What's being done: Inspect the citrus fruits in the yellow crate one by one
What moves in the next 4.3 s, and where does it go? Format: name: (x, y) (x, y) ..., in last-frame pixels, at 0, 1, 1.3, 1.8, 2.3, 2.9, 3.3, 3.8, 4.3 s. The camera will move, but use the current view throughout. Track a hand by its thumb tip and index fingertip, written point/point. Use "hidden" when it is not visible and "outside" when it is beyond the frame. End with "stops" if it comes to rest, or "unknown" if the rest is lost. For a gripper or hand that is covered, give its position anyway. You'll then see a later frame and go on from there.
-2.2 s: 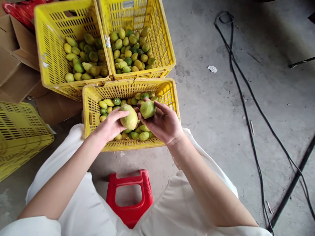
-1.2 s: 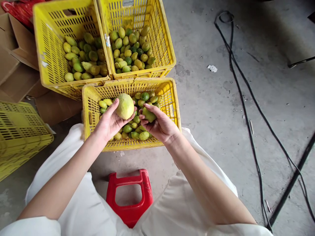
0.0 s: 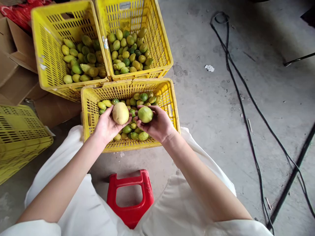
large pale yellow citrus: (121, 113) (126, 111) (129, 117) (127, 110) (117, 117) (127, 118) (120, 121) (119, 118) (123, 116)
left hand: (114, 104)/(123, 103) (124, 108)/(126, 99) (134, 112)/(132, 107) (124, 102)/(123, 102) (113, 101)/(123, 107) (122, 105)/(130, 108) (124, 106)/(126, 111) (116, 104)/(123, 106) (115, 105)/(123, 104)
right hand: (146, 107)/(141, 105) (143, 110)/(145, 108) (151, 106)/(149, 105) (148, 101)/(146, 104) (147, 107)/(148, 107) (150, 110)/(145, 107) (145, 105)/(144, 109) (149, 109)/(146, 105) (150, 110)/(148, 104)

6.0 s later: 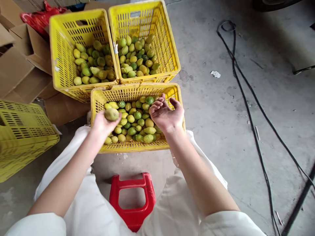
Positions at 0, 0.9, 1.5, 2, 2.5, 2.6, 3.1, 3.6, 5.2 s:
ridged yellow-green citrus: hidden hidden hidden hidden hidden (120, 139) (119, 139) (117, 131) (142, 121)
small yellow citrus: hidden hidden hidden hidden hidden hidden (145, 136) (148, 131) (157, 128)
left hand: (104, 110)/(107, 106) (105, 100)/(109, 95) (127, 140)/(126, 136) (123, 139)/(123, 136) (123, 138)/(122, 136) (124, 138)/(120, 133) (124, 141)/(120, 137) (119, 132)/(118, 125) (146, 179)/(141, 180)
right hand: (167, 98)/(166, 95) (181, 105)/(181, 102) (202, 109)/(206, 106) (160, 121)/(162, 120) (158, 131)/(162, 126) (156, 132)/(157, 127) (142, 140)/(144, 133) (145, 133)/(144, 126) (143, 123)/(148, 118)

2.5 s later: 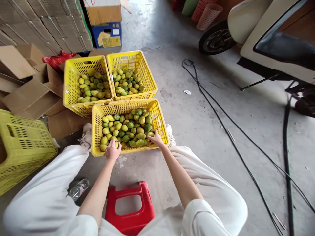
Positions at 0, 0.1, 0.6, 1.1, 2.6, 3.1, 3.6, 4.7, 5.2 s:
ridged yellow-green citrus: hidden (117, 143) (116, 144) (114, 135) (132, 121) (136, 122) (137, 120) (118, 115) (124, 117)
small yellow citrus: hidden hidden (138, 141) (139, 134) (142, 126) (144, 125) (145, 122) (131, 114) (142, 122)
red plastic stool: (129, 208) (129, 208) (129, 208) (129, 208) (129, 208) (130, 200) (130, 192) stops
left hand: (119, 142)/(118, 141) (120, 142)/(117, 139) (121, 146)/(117, 142) (116, 136)/(115, 131) (140, 173)/(135, 174) unknown
right hand: (149, 136)/(151, 132) (146, 135)/(147, 132) (136, 144)/(137, 138) (137, 135)/(136, 131) (132, 121)/(136, 120) (136, 120)/(137, 122) (136, 119)/(138, 118) (132, 108)/(130, 109) (138, 114)/(139, 116)

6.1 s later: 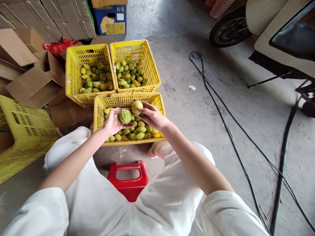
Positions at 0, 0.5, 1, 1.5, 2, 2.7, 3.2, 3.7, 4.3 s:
ridged yellow-green citrus: (125, 116) (126, 114) (120, 114) (123, 114) (121, 116) (118, 135) (116, 138) (119, 134) (119, 133)
small yellow citrus: (137, 108) (144, 111) (150, 113) (146, 106) (145, 111) (137, 126) (138, 128) (138, 131) (135, 130)
left hand: (121, 108)/(127, 110) (126, 106)/(130, 108) (122, 109)/(125, 108) (124, 111)/(124, 109) (119, 114)/(123, 111) (116, 133)/(116, 130) (116, 134)/(117, 134) (124, 135)/(117, 131) (125, 134)/(120, 131)
right hand: (137, 110)/(135, 101) (146, 107)/(144, 104) (145, 109)/(148, 107) (147, 105)/(146, 103) (148, 109)/(145, 105) (138, 124)/(136, 121) (134, 128)/(138, 124) (135, 131)/(137, 127) (130, 133)/(134, 128)

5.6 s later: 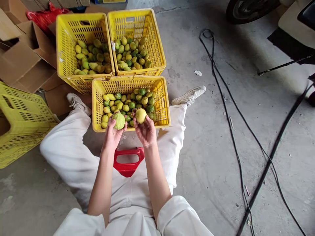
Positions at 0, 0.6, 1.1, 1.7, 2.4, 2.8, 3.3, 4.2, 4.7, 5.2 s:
ridged yellow-green citrus: (118, 121) (119, 118) (121, 120) (123, 124) (120, 122) (122, 124) (131, 123) (129, 128) (123, 127) (120, 124)
small yellow citrus: (141, 115) (144, 117) (144, 119) (145, 122) (142, 119) (142, 121) (151, 120) (147, 124) (146, 125) (139, 120)
left hand: (114, 118)/(119, 113) (114, 117)/(119, 113) (116, 118)/(121, 113) (119, 120)/(122, 115) (116, 120)/(119, 113) (118, 119)/(124, 115) (125, 121)/(127, 111) (127, 125)/(128, 116) (123, 124)/(124, 117) (118, 122)/(120, 117)
right hand: (145, 115)/(140, 111) (151, 113)/(146, 109) (150, 115)/(146, 111) (144, 121)/(147, 115) (148, 118)/(144, 111) (142, 122)/(143, 112) (152, 122)/(152, 111) (152, 124)/(149, 117) (140, 126)/(144, 117) (141, 121)/(140, 113)

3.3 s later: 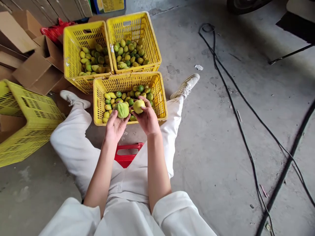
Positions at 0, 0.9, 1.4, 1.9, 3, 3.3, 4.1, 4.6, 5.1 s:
ridged yellow-green citrus: (123, 110) (120, 114) (116, 114) (114, 112) (113, 114) (115, 112) (112, 131) (77, 70) hidden
small yellow citrus: (139, 106) (135, 110) (136, 111) (130, 108) (133, 108) (127, 110) (137, 115) hidden hidden
left hand: (117, 109)/(119, 101) (117, 110)/(120, 104) (115, 111)/(117, 106) (111, 110)/(114, 107) (106, 108)/(112, 106) (111, 110)/(112, 106) (110, 126)/(110, 126) (60, 70)/(63, 68) (101, 104)/(100, 103)
right hand: (140, 107)/(140, 98) (140, 109)/(138, 104) (129, 112)/(134, 105) (131, 109)/(132, 103) (137, 105)/(134, 100) (130, 109)/(130, 102) (135, 113)/(135, 108) (139, 129)/(138, 118) (138, 129)/(138, 119)

